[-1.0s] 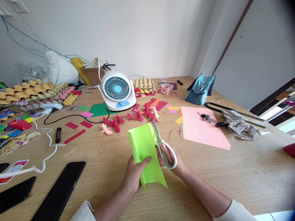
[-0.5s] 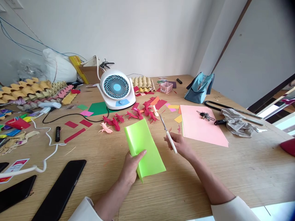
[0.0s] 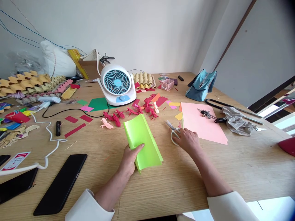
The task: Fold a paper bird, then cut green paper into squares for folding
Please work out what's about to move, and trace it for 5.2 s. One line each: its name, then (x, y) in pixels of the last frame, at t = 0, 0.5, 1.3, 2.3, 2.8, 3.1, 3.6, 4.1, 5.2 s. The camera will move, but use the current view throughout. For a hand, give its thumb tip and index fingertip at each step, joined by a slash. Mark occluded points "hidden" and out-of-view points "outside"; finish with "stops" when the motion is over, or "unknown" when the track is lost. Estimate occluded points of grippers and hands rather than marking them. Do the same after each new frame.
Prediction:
white-handled scissors: (174, 131) (181, 133) stops
lime green paper sheet: (141, 142) (146, 144) (149, 140) (150, 139) (144, 140) (144, 143) (144, 149) (146, 142) (144, 142)
lime green paper sheet: (150, 144) (150, 144) (152, 140) (152, 139) (157, 140) (153, 143) (145, 147) (147, 142) (148, 142)
left hand: (145, 144)/(142, 141) (148, 146)/(145, 142) (140, 139)/(135, 145) (137, 138)/(136, 143) (135, 137)/(134, 143) unknown
right hand: (175, 136)/(179, 135) (156, 142)/(158, 147) (161, 136)/(169, 144) (164, 133)/(168, 141) (165, 134)/(164, 140) (161, 142)/(155, 139) (159, 143)/(153, 142) (160, 138)/(163, 147) (161, 137)/(161, 145)

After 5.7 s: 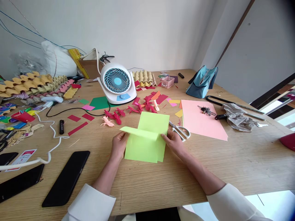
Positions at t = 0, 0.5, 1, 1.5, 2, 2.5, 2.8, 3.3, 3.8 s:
lime green paper sheet: (140, 133) (126, 145) (119, 142) (117, 145) (114, 146) (109, 148) (108, 148) stops
lime green paper sheet: (148, 142) (159, 134) (161, 132) (160, 132) (159, 134) (160, 133) (160, 132) (154, 136) (151, 136)
left hand: (131, 132)/(132, 135) (113, 136)/(115, 131) (141, 146)/(139, 136) (148, 150)/(143, 136) (138, 144)/(133, 138) (141, 152)/(139, 137) (146, 148)/(143, 134) (143, 131)/(140, 128) (144, 134)/(143, 131)
right hand: (160, 135)/(161, 138) (170, 130)/(171, 132) (171, 129)/(172, 130) (170, 129)/(171, 131) (169, 129)/(170, 130) (170, 128)/(170, 129) (170, 128)/(170, 129) (164, 131)/(164, 132) (162, 133)/(164, 134)

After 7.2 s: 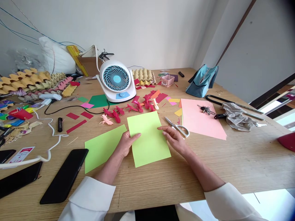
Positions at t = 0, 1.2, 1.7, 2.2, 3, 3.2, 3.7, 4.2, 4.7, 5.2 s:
lime green paper sheet: (148, 139) (147, 133) (146, 130) (146, 137) (151, 133) (151, 134) stops
left hand: (142, 134)/(141, 130) (141, 133)/(142, 130) (141, 132)/(139, 128) (139, 132)/(131, 121) (139, 131)/(134, 119) (136, 129)/(136, 120) (140, 131)/(139, 133) (140, 131)/(134, 138) stops
right hand: (163, 133)/(158, 128) (160, 138)/(157, 138) (161, 139)/(158, 138) (157, 148)/(153, 147) (161, 133)/(159, 131) (160, 133)/(160, 132) (160, 134)/(162, 134) (162, 132)/(166, 124) (164, 129)/(164, 133) (164, 130)/(166, 134)

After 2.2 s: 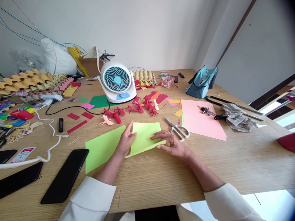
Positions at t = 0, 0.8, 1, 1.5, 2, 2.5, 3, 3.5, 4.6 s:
lime green paper sheet: (146, 138) (151, 134) (151, 134) (152, 135) (151, 135) (152, 136) (152, 136) (153, 137) (155, 150)
left hand: (140, 132)/(132, 121) (140, 131)/(134, 119) (137, 129)/(137, 121) (141, 131)/(139, 134) (140, 132)/(134, 139) (142, 133)/(136, 139) (142, 133)/(136, 140) (141, 132)/(136, 138) (148, 146)/(145, 149)
right hand: (157, 148)/(154, 147) (161, 134)/(159, 132) (161, 133)/(160, 132) (161, 134)/(163, 134) (162, 133)/(166, 125) (164, 130)/(165, 133) (164, 130)/(166, 134) (164, 131)/(166, 134) (163, 135)/(162, 133)

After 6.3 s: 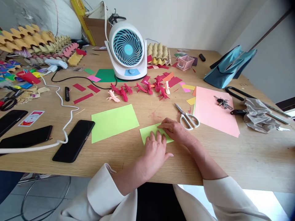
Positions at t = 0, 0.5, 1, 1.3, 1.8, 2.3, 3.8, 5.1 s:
lime green paper sheet: (155, 133) (155, 134) (155, 135) (155, 136) (157, 135) (155, 135) (161, 135) (158, 119)
left hand: (170, 154)/(164, 137) (172, 157)/(165, 136) (175, 158)/(164, 135) (178, 160)/(164, 135) (179, 161)/(169, 136) (186, 164)/(175, 137) (158, 142)/(155, 123) (159, 119)/(156, 117)
right hand: (164, 128)/(157, 129) (164, 129)/(157, 129) (164, 129)/(158, 129) (164, 129)/(158, 129) (165, 127)/(158, 128) (166, 127)/(158, 128) (170, 122)/(163, 120) (173, 114)/(174, 109)

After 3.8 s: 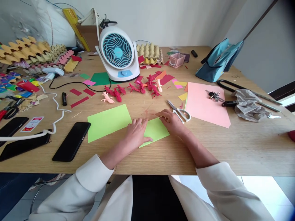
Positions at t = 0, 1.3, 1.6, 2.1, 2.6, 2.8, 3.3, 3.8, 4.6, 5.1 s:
white-handled scissors: (179, 112) (179, 112) (179, 112) (179, 112) (179, 112) (179, 112) (179, 112) (179, 112) (176, 111) (161, 119)
lime green paper sheet: (153, 131) (148, 116) (152, 116) (149, 119) (148, 119) (148, 117) (141, 111) (142, 112) (134, 108) (131, 107)
left hand: (151, 138)/(148, 120) (148, 115)/(146, 114) (149, 116)/(150, 112) (151, 119)/(152, 118) (151, 117)/(151, 115) (152, 119)/(152, 115) (145, 113)/(143, 111) (146, 114)/(144, 111) (136, 109)/(134, 108) (133, 108)/(132, 108)
right hand: (161, 118)/(155, 116) (162, 110)/(165, 105) (158, 113)/(158, 115) (157, 115)/(158, 118) (154, 118)/(153, 120) (154, 117)/(153, 120) (151, 121)/(157, 125) (153, 117)/(157, 125) (177, 114)/(181, 115) (159, 123)/(157, 128)

